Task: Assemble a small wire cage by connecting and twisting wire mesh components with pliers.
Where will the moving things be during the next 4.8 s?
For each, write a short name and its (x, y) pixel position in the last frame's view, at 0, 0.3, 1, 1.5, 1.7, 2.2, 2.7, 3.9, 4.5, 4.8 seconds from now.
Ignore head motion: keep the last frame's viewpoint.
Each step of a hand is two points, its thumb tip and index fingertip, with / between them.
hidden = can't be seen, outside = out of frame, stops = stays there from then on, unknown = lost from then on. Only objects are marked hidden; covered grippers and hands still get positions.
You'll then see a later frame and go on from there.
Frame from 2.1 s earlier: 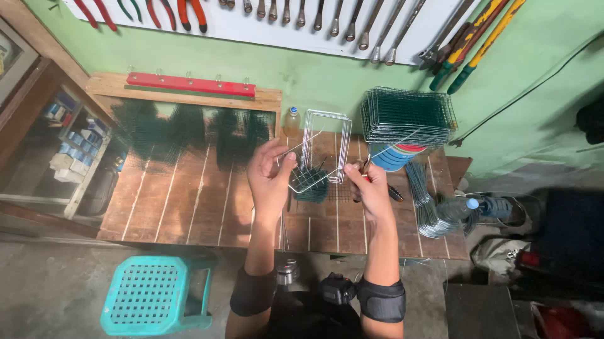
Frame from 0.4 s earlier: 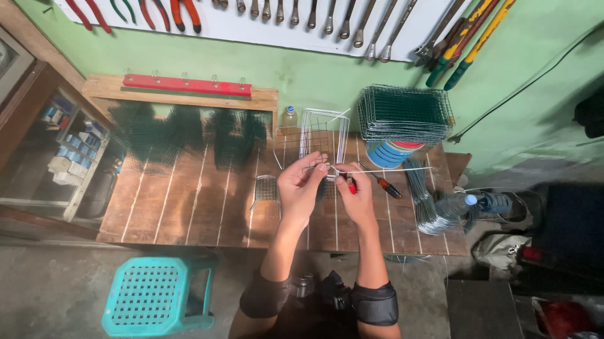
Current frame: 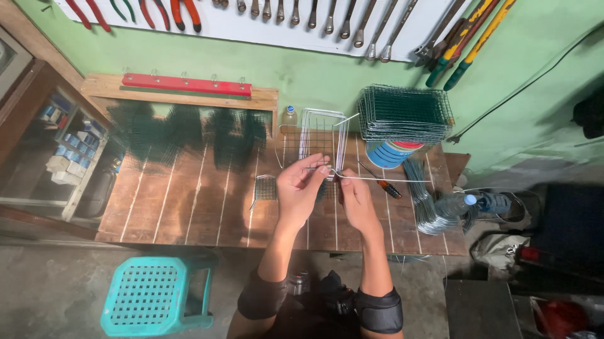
bent silver wire frame with mesh panel: (310, 148) (313, 148) (313, 150) (312, 152) (314, 152) (318, 154) (321, 155) (331, 159) (322, 155) (321, 155)
red and black handled pliers: (343, 178) (344, 180) (344, 180) (342, 180) (343, 181) (346, 184) (354, 182) stops
left hand: (324, 170)/(321, 154) (325, 172)/(324, 155) (326, 174)/(324, 156) (323, 173)/(322, 156) (322, 175)/(323, 157) (324, 179)/(327, 161) (326, 178)/(329, 162) (333, 182)/(338, 164) (333, 182)/(335, 161) (335, 181)/(333, 159)
right hand: (345, 176)/(341, 189) (342, 179)/(341, 182) (341, 183)/(343, 184) (339, 184)/(344, 184) (340, 185)/(346, 185) (338, 188)/(348, 190) (339, 186)/(347, 177) (346, 188)/(356, 176) (347, 188)/(358, 183) (346, 184)/(359, 188)

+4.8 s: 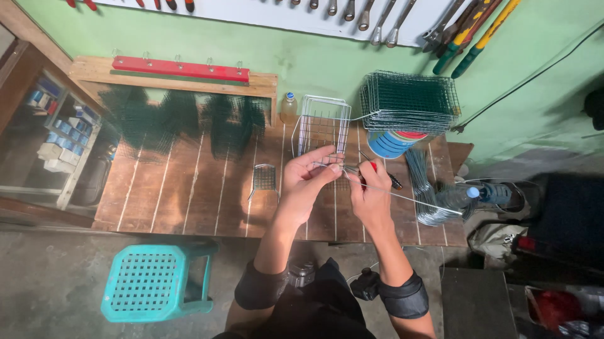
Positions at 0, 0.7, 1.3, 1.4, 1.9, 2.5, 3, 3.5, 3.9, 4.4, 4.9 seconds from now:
red and black handled pliers: (359, 170) (340, 175) (360, 166) (361, 165) (365, 166) (358, 167) (354, 170) (356, 169) (357, 170) (350, 177) (348, 183)
right hand: (347, 172)/(360, 177) (344, 167)/(335, 184) (351, 167)/(354, 158) (355, 167)/(358, 160) (352, 172)/(359, 162) (352, 167)/(353, 164) (348, 171)/(349, 167) (351, 170)/(354, 165) (350, 172)/(353, 173) (351, 172)/(352, 187) (350, 172)/(339, 181)

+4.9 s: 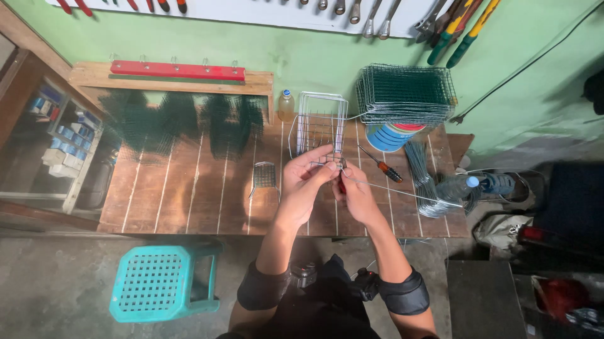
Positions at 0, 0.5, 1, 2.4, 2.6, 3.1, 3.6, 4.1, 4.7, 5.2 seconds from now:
bent silver wire frame with mesh panel: (317, 140) (309, 137) (300, 137) (299, 138) (304, 139) (304, 138) (305, 139) (305, 139) (304, 147) (305, 139)
red and black handled pliers: (342, 179) (346, 169) (354, 167) (343, 174) (355, 173) (355, 179) (350, 174) (349, 171) (350, 167) (352, 162)
left hand: (332, 165)/(332, 145) (325, 159)/(324, 141) (320, 157)/(314, 138) (321, 159)/(313, 141) (324, 162)/(317, 143) (324, 161)/(317, 141) (326, 163)/(320, 144) (327, 164)/(322, 145) (325, 164)/(322, 152) (322, 163)/(314, 140)
right hand: (343, 167)/(332, 176) (346, 170)/(340, 175) (353, 165)/(351, 168) (331, 176)/(339, 167) (334, 171)/(344, 162) (337, 168)/(343, 160) (335, 167)/(336, 161) (333, 164)/(340, 157) (336, 160)/(334, 162) (338, 162)/(346, 154)

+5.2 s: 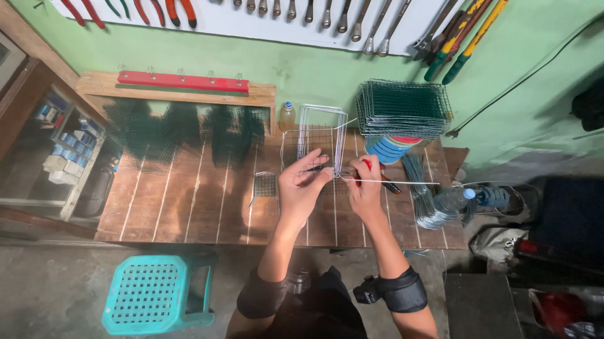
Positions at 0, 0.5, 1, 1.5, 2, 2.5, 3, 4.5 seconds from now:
bent silver wire frame with mesh panel: (311, 149) (319, 154) (317, 153) (313, 151) (319, 151) (318, 154) (318, 154) (347, 135)
red and black handled pliers: (357, 172) (365, 163) (361, 171) (344, 180) (367, 169) (366, 164) (365, 170) (369, 175)
left hand: (328, 173)/(320, 150) (333, 179)/(329, 154) (339, 178)/(330, 156) (333, 174)/(325, 157) (335, 175)/(329, 152) (333, 178)/(328, 153) (334, 179)/(327, 150) (340, 166)/(334, 140)
right hand: (343, 172)/(351, 164) (343, 186)/(356, 165) (344, 172)/(356, 168) (344, 176)/(341, 183) (345, 180)/(357, 164) (347, 186)/(363, 172) (344, 185)/(362, 176) (378, 161)/(372, 162)

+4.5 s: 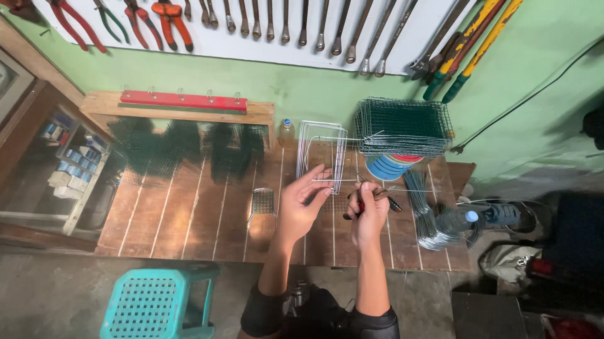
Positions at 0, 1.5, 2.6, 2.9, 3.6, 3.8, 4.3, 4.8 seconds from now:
bent silver wire frame with mesh panel: (335, 160) (350, 148) (369, 158) (384, 163) (384, 163) (383, 162) (384, 163) (387, 164)
red and black handled pliers: (359, 200) (371, 185) (383, 187) (387, 180) (385, 189) (381, 191) (379, 192) (375, 189)
left hand: (328, 191)/(322, 165) (350, 176)/(346, 157) (359, 186)/(355, 167) (367, 190)/(364, 172) (369, 192)/(366, 176) (367, 190)/(365, 176) (368, 188)/(364, 178) (368, 184)/(367, 176)
right hand: (367, 185)/(361, 186) (368, 188)/(365, 186) (368, 190)/(376, 180) (372, 192)/(379, 175) (372, 192)/(381, 189) (375, 193)/(382, 195) (375, 192)/(380, 196) (374, 190)/(376, 203)

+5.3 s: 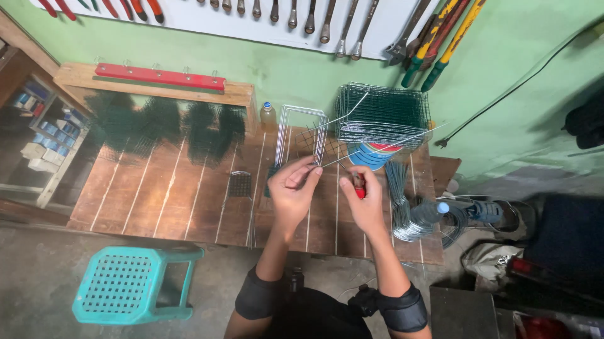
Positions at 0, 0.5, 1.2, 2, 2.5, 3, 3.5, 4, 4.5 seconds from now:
bent silver wire frame with mesh panel: (317, 145) (305, 136) (289, 134) (285, 127) (289, 132) (294, 137) (292, 137) (294, 145) (309, 152)
red and black handled pliers: (359, 185) (358, 169) (332, 172) (334, 170) (308, 166) (310, 170) (309, 171) (305, 170) (324, 164)
left hand: (318, 171)/(312, 157) (300, 162)/(299, 147) (288, 165)/(284, 139) (281, 153)/(278, 133) (294, 158)/(290, 139) (300, 160)/(297, 142) (301, 160)/(298, 145) (294, 160)/(292, 147) (301, 174)/(305, 154)
right hand: (343, 179)/(348, 174) (350, 155)/(348, 160) (324, 159)/(324, 164) (321, 160)/(323, 171) (309, 165)/(305, 170) (312, 165)/(306, 179) (314, 164)/(307, 183) (304, 166)/(303, 176) (305, 175)/(317, 156)

